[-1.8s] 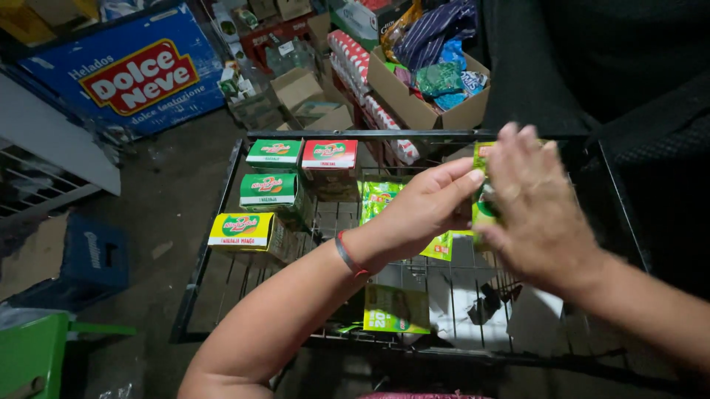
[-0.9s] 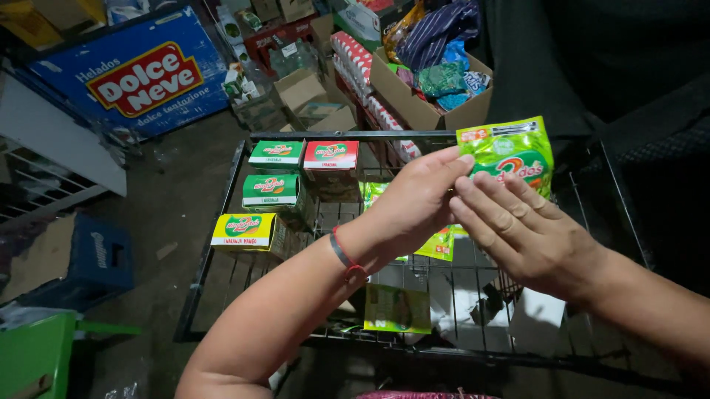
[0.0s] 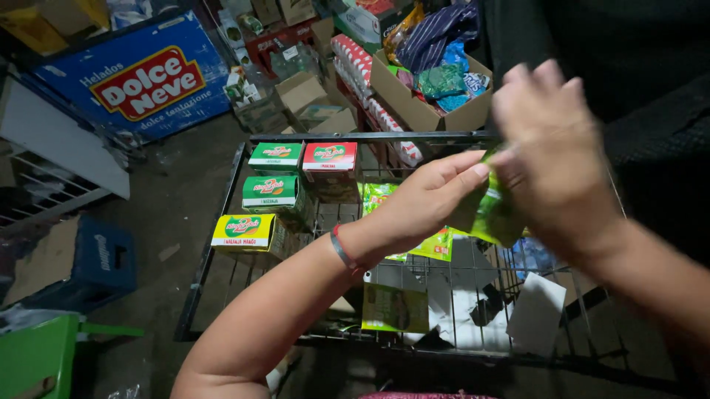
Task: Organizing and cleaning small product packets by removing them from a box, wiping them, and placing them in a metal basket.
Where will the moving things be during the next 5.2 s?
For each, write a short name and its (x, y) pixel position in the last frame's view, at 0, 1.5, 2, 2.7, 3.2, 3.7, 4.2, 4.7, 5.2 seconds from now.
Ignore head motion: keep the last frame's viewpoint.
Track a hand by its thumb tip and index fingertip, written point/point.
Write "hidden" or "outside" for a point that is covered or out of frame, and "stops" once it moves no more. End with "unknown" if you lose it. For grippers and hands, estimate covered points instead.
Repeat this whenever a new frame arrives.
green drink powder packet: (495, 205) (497, 131) (489, 192) (474, 242) (483, 243) (513, 207) (455, 255) (422, 300) (407, 300)
open lime-green cardboard box: (393, 308) (393, 308) (393, 308) (393, 308) (389, 310) (391, 293) (436, 291) (429, 285) (434, 277)
left hand: (487, 169)/(506, 177) (468, 179)/(488, 135) (361, 249)/(326, 237) (369, 285)/(331, 236) (369, 317)/(312, 254) (386, 331)/(351, 232) (415, 321)/(419, 213) (435, 316)/(396, 224) (420, 322)/(405, 215)
right hand: (500, 159)/(502, 94) (528, 139)/(496, 180) (499, 186)/(481, 177) (484, 241)/(488, 246) (495, 245)/(485, 241) (535, 224)/(529, 213) (493, 271)/(465, 241) (424, 282)/(442, 269) (459, 299)/(457, 294)

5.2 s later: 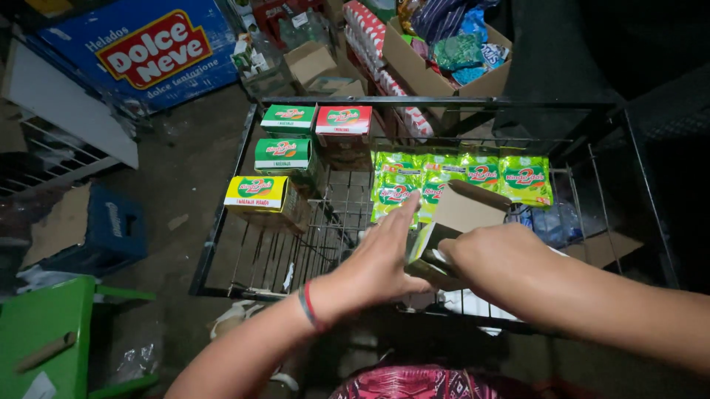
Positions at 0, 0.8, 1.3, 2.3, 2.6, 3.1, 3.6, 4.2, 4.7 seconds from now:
green drink powder packet: (416, 269) (391, 266) (391, 266) hidden hidden hidden hidden hidden hidden
white wiping cloth: hidden (423, 259) (521, 183) (514, 163) (518, 187) (515, 181) (523, 205) (535, 186) (521, 196)
open lime-green cardboard box: (446, 244) (396, 251) (406, 267) stops
left hand: (427, 292)/(417, 186) (391, 298)/(389, 239) (370, 321)/(357, 190) (510, 188)/(492, 159) (503, 211)/(493, 184) (470, 183)/(479, 173) (475, 194)/(516, 176) (512, 177)/(528, 163) (514, 248)/(520, 173)
right hand: (467, 271)/(465, 267) (423, 276)/(416, 255) (511, 182)/(480, 175) (524, 171)/(517, 154) (515, 186)/(520, 175) (536, 206)/(519, 171) (544, 185)/(535, 178) (515, 194)/(501, 173) (518, 183)/(524, 186)

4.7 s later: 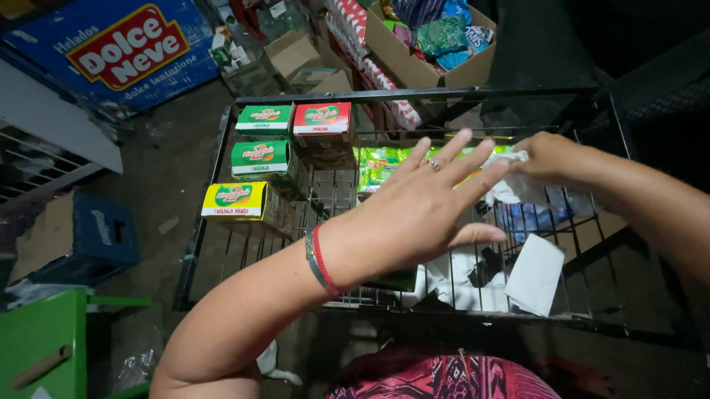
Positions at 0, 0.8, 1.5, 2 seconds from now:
white wiping cloth: (510, 180) (507, 172) (597, 85) (490, 177)
green drink powder packet: hidden (509, 152) (495, 165) (477, 138)
left hand: (501, 239)/(505, 161) (489, 219)/(497, 207) (474, 138)/(484, 165) (446, 135)/(450, 155)
right hand: (507, 167)/(514, 169) (511, 173)/(526, 155) (638, 123)/(610, 86) (457, 253)/(437, 204)

